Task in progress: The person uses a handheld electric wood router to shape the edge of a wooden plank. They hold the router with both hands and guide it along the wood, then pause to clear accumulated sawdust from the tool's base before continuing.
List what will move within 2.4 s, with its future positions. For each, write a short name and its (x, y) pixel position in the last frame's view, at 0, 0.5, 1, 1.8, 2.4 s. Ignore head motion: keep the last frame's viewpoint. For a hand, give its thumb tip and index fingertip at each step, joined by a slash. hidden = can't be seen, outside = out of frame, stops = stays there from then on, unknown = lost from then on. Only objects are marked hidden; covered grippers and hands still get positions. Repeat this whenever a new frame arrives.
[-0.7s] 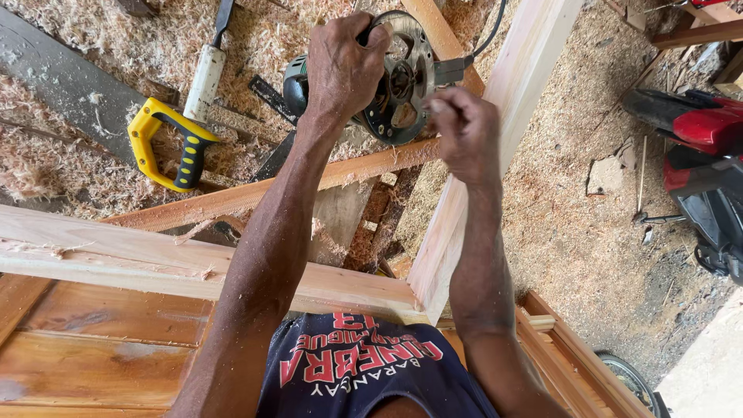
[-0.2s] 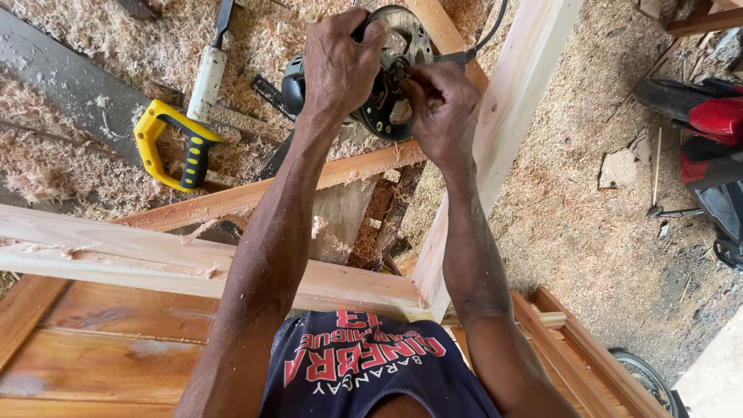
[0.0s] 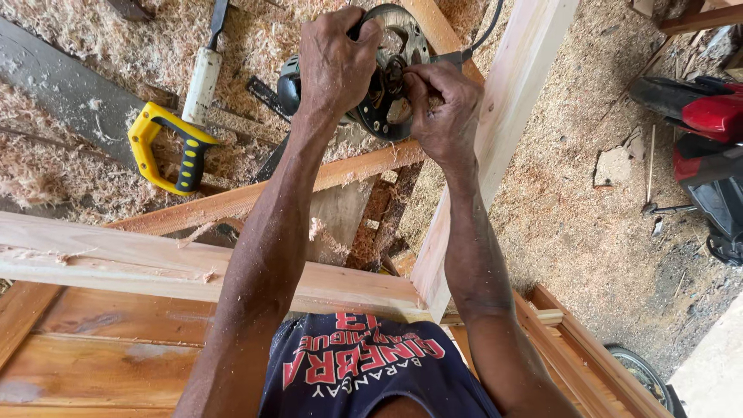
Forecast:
right hand: (410, 72)/(412, 75) (408, 77)/(407, 70) (403, 88)/(398, 83) (410, 72)/(407, 78) (415, 76)/(407, 81)

